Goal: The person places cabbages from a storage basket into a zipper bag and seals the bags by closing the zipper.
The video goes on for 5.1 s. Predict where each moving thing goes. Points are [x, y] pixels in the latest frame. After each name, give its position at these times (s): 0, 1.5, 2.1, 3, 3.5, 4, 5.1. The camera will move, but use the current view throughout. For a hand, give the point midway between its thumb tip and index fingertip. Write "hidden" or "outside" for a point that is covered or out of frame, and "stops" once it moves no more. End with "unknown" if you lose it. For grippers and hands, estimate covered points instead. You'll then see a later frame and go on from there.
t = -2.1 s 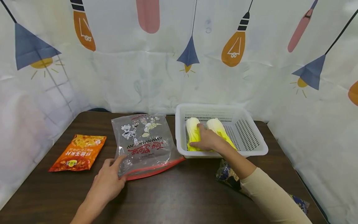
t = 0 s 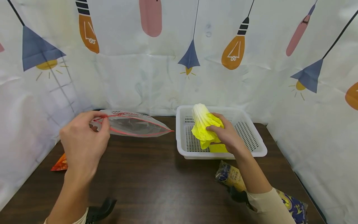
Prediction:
clear zipper bag with red seal: [134, 123] [132, 122] [138, 125] [140, 124] [143, 126] stops
yellow and white napa cabbage: [205, 126] [173, 148] [166, 157] [162, 143] [162, 136] [155, 131] [155, 135]
left hand: [94, 116] [107, 115] [115, 116] [122, 126] [126, 129] stops
right hand: [204, 120] [173, 147] [165, 154] [164, 141] [161, 138] [154, 138] [150, 143]

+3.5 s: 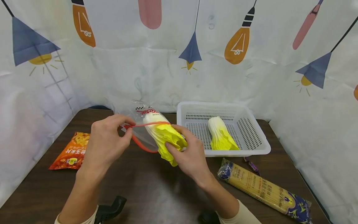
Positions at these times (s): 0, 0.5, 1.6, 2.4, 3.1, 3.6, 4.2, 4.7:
yellow and white napa cabbage: [163, 135] [156, 130] [156, 133] [154, 137] [151, 145] stops
right hand: [162, 136] [154, 137] [150, 141] [147, 146] [157, 151] [184, 131] [205, 122] [214, 125]

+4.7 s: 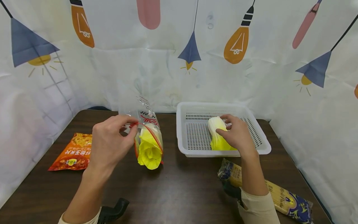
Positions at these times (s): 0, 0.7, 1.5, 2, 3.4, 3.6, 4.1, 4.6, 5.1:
yellow and white napa cabbage: [220, 134] [220, 134] [218, 133] [218, 133] [217, 126] [215, 125] [209, 126] [198, 139] [185, 158]
right hand: [214, 125] [216, 131] [214, 133] [212, 133] [215, 121] [214, 120] [207, 120] [193, 133] [183, 152]

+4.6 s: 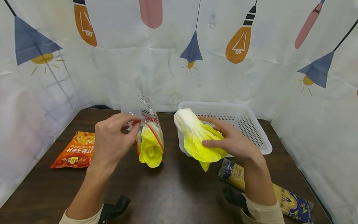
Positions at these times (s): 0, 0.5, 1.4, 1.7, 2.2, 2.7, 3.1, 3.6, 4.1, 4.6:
clear zipper bag with red seal: [147, 126] [147, 123] [145, 120] [145, 120] [145, 120] [142, 120] stops
yellow and white napa cabbage: [151, 144] [150, 145] [146, 154] hidden hidden hidden hidden hidden hidden hidden
yellow and white napa cabbage: [200, 138] [186, 157] [166, 156] [166, 153] [164, 149] [160, 151] [159, 144] [160, 139] [161, 136] [160, 135]
left hand: [132, 121] [132, 119] [135, 122] [137, 123] [141, 124] [144, 126] [140, 122] [140, 121] [144, 123] [144, 122]
right hand: [194, 132] [184, 150] [163, 150] [161, 146] [160, 147] [158, 147] [156, 143] [160, 144] [160, 144] [160, 138]

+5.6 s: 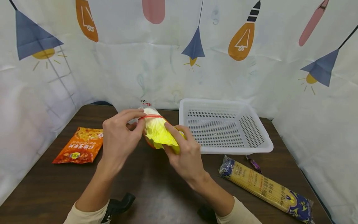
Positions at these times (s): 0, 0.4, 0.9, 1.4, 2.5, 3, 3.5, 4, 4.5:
left hand: [138, 116] [140, 117] [144, 120] [147, 122] [145, 121] [148, 124] [151, 129] stops

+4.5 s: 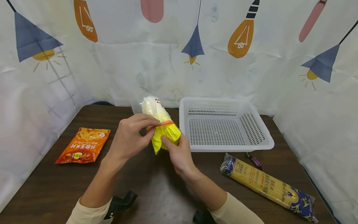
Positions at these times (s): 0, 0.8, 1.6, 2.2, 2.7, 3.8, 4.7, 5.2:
clear zipper bag with red seal: [151, 117] [147, 118] [136, 124] [140, 127] [147, 129] [146, 137] [147, 131] [147, 127]
yellow and white napa cabbage: hidden hidden [162, 141] [161, 136] [165, 124] [169, 129] [166, 136] [162, 134]
yellow and white napa cabbage: [160, 124] [157, 126] [153, 126] [144, 117] [142, 111] [145, 122] [136, 125] [131, 125]
left hand: [151, 127] [146, 122] [122, 108] [110, 104] [112, 104] [118, 108] [105, 99] [100, 97]
right hand: [156, 131] [153, 133] [169, 147] [170, 137] [176, 127] [181, 120] [182, 112] [184, 106]

